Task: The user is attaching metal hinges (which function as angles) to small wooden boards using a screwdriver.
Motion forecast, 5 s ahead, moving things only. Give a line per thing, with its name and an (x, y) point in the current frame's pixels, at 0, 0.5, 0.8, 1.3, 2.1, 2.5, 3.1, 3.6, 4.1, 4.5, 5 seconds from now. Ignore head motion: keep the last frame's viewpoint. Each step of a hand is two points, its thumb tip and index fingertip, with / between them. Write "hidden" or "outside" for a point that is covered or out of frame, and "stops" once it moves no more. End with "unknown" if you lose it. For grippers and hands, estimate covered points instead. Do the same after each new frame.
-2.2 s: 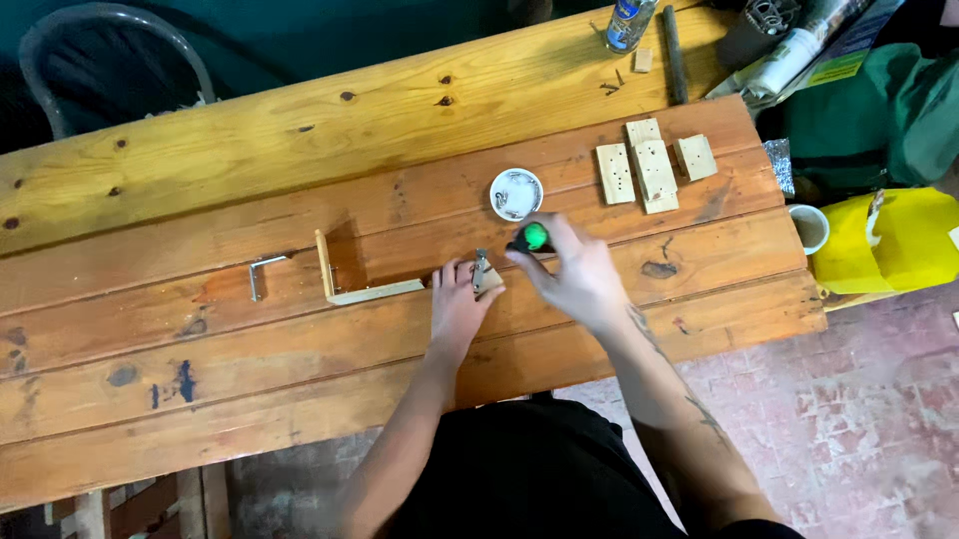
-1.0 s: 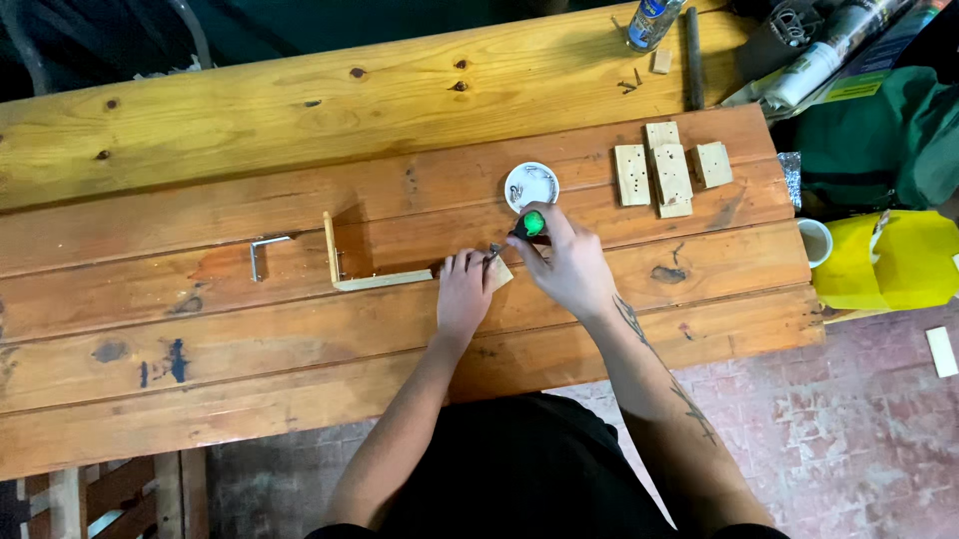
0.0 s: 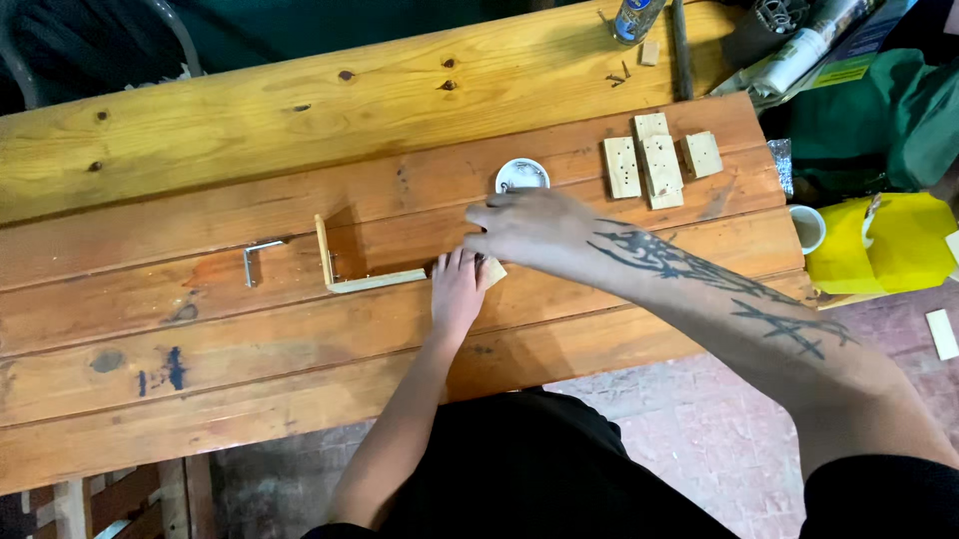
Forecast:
green and black screwdriver: hidden hidden hidden hidden hidden hidden (587, 236) (597, 278) (616, 211) stops
metal angle bracket: hidden hidden hidden hidden hidden hidden (486, 252) (488, 262) (488, 262) (341, 256) (249, 273)
left hand: (485, 264)/(475, 261) (485, 264)/(476, 258) (485, 265)/(477, 258) (483, 262)/(476, 258) (489, 262)/(487, 257) (490, 259)/(487, 255) (485, 260)/(487, 255) (516, 194)/(509, 186) (461, 225)/(463, 208) (344, 274)/(333, 261) (262, 297)/(240, 296)
right hand: (492, 245)/(491, 240) (496, 250)/(491, 241) (481, 237)/(478, 227) (477, 250)/(494, 230) (493, 258)/(482, 237) (496, 249)/(490, 225) (589, 246)/(593, 233) (609, 293)/(616, 278) (502, 268)/(500, 221) (359, 240)/(360, 233) (278, 259)/(275, 262)

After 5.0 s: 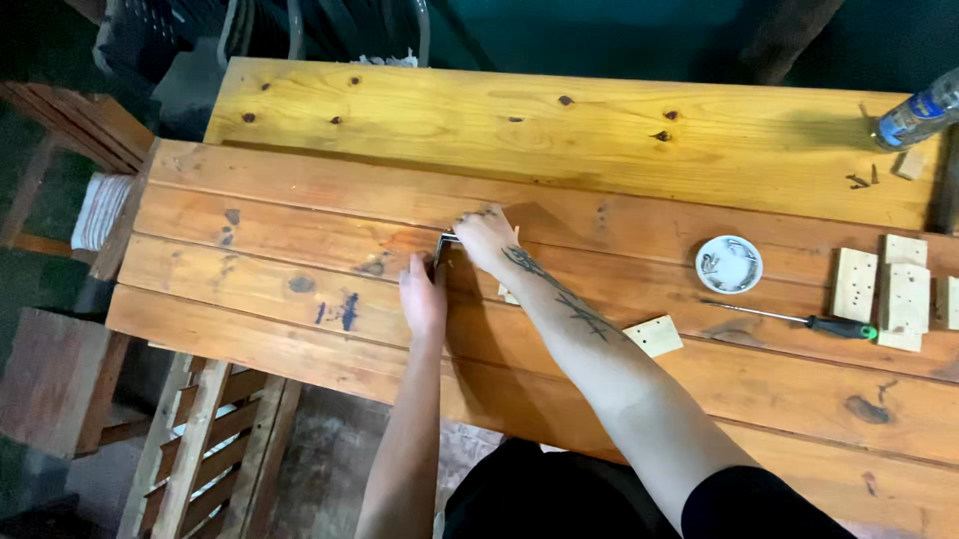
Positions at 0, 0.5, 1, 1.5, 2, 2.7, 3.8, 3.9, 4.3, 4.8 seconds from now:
green and black screwdriver: (806, 320) (806, 320) (806, 320) (806, 320) (806, 320) (806, 320) (809, 378) (800, 395) (835, 390) (783, 360)
short wooden board: (653, 337) (653, 337) (691, 348) (910, 289) (890, 294) stops
metal angle bracket: (442, 241) (458, 227) stops
long wooden board: (508, 295) (508, 295) (508, 295) (508, 295) (508, 295) (623, 328) (636, 355) (638, 355) (634, 358) (643, 356)
short wooden board: (514, 235) (514, 235) (514, 235) (514, 235) (514, 235) (614, 257) (625, 280) (631, 280) (634, 281) (641, 281)
metal angle bracket: hidden hidden hidden hidden hidden (635, 295) (661, 306) stops
left hand: (444, 266)/(430, 258) (495, 289)/(486, 293) (690, 370)/(679, 331) (677, 385)/(673, 355) (634, 354)/(627, 337) (606, 287)/(604, 279) (667, 342)/(666, 329) (664, 341)/(665, 330) (658, 339)/(662, 335) (666, 341)/(668, 333)
right hand: (469, 238)/(465, 239) (577, 250)/(584, 248) (678, 375)/(711, 361) (873, 311)/(934, 316) (805, 310)/(838, 291) (672, 380)/(670, 381) (821, 391)/(831, 387) (813, 400)/(832, 400) (833, 405)/(860, 393) (773, 357)/(796, 346)

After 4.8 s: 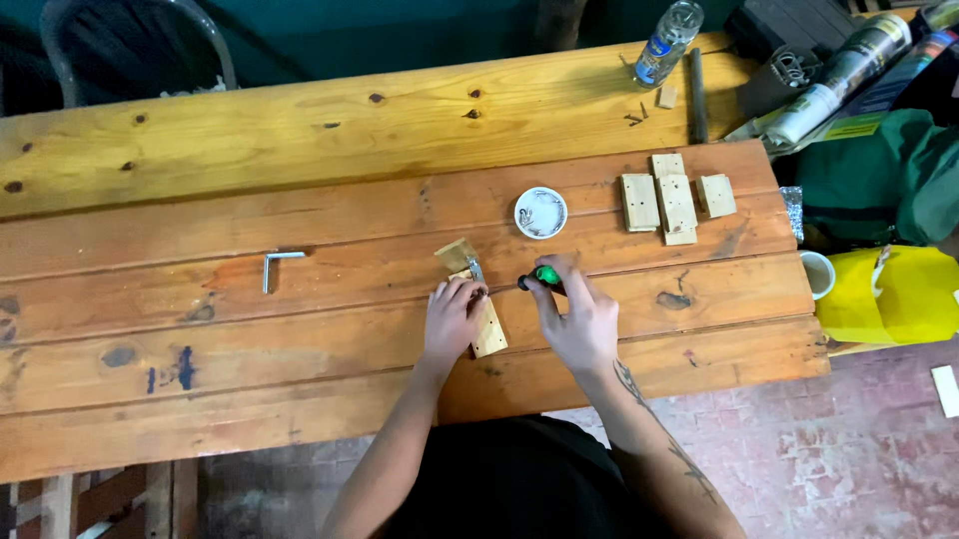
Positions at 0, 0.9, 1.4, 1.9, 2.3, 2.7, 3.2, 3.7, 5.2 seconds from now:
green and black screwdriver: (533, 280) (512, 288) hidden hidden hidden hidden hidden hidden (578, 300)
right hand: (529, 280)/(537, 264) (510, 281)/(515, 265) (500, 294)/(496, 292) (477, 306)/(470, 287) (500, 290)/(493, 294) (490, 296)/(474, 287) (486, 305)/(474, 285) (495, 308)/(480, 286) (582, 339)/(584, 301)

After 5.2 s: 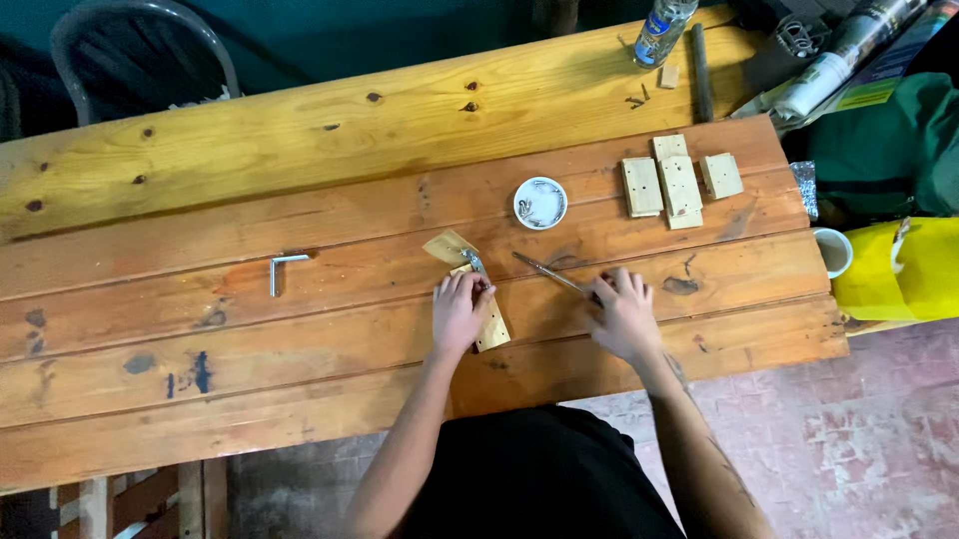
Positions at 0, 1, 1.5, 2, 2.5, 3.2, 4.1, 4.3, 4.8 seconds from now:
green and black screwdriver: (581, 289) (582, 287) (597, 284) (514, 263) (513, 262) (502, 254) hidden hidden hidden
short wooden board: (447, 247) (454, 241) (463, 259) stops
left hand: (494, 289)/(485, 286) (482, 278)/(476, 265) (484, 287)/(477, 279) (485, 285)/(479, 277) (485, 284)/(480, 276) (486, 284)/(480, 276) (478, 288)/(475, 289) stops
right hand: (592, 328)/(591, 290) (585, 290)/(604, 264) (598, 293)/(602, 270) (503, 267)/(508, 252) (501, 265)/(509, 250) (495, 256)/(516, 251) (478, 279)/(459, 273) (468, 285)/(454, 270) (469, 280)/(476, 259)

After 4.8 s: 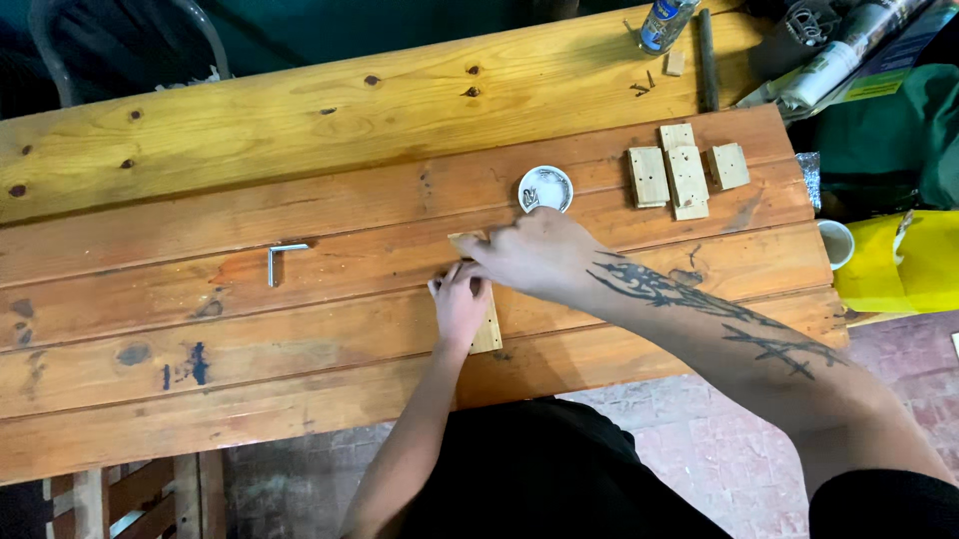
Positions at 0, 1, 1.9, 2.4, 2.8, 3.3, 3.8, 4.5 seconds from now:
green and black screwdriver: hidden (586, 260) (596, 259) (582, 233) (583, 248) (582, 269) (596, 274) (596, 274)
long wooden board: (487, 316) (489, 315) (493, 311) (484, 308) (484, 308) (484, 308) (482, 292) (617, 185)
short wooden board: (463, 243) (467, 243) (466, 242) (465, 242) (453, 231) (414, 262) (409, 272) (468, 268)
metal angle bracket: hidden (484, 258) (485, 256) (487, 263) (484, 262) (444, 284) (437, 290) (490, 304)
left hand: (485, 277)/(484, 275) (488, 274)/(483, 270) (490, 282)/(478, 268) (502, 272)/(445, 224) (475, 244)/(460, 234) (442, 269)/(376, 247) (436, 275)/(378, 256) (491, 285)/(445, 238)
right hand: (481, 269)/(487, 247) (606, 273)/(605, 255) (491, 274)/(492, 273) (570, 216)/(577, 206) (602, 255)/(595, 250) (588, 279)/(584, 268) (469, 331)/(495, 299) (597, 236)/(615, 230)

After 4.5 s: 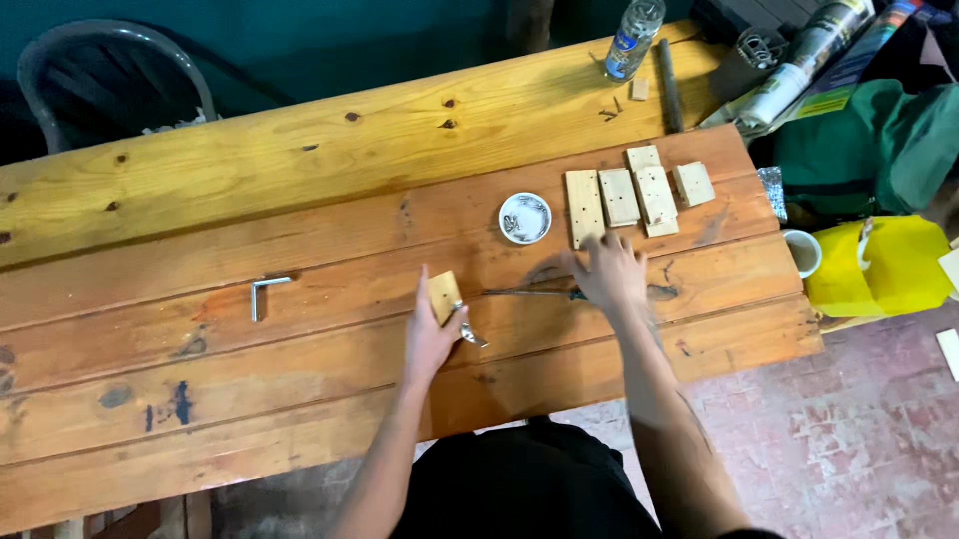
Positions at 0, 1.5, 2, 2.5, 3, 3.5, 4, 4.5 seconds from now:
green and black screwdriver: (566, 292) (505, 275) (476, 262) (476, 251) hidden hidden hidden (562, 253)
short wooden board: (444, 295) (459, 281) (460, 280) (455, 282) (451, 284) (446, 282) (451, 284) (472, 320)
metal angle bracket: (468, 329) (482, 316) (482, 319) (481, 320) (482, 323) (480, 323) (482, 322) (479, 313)
left hand: (467, 311)/(421, 267) (473, 303)/(477, 273) (476, 303)/(473, 289) (474, 305)/(463, 299) (476, 309)/(466, 308) (477, 308)/(468, 307) (475, 311)/(468, 309) (485, 275)/(473, 274)
right hand: (568, 258)/(585, 252) (491, 281)/(511, 261) (486, 284)/(495, 292) (481, 291)/(455, 286) (479, 306)/(453, 290) (467, 298)/(449, 291) (487, 311)/(452, 292) (552, 266)/(553, 237)

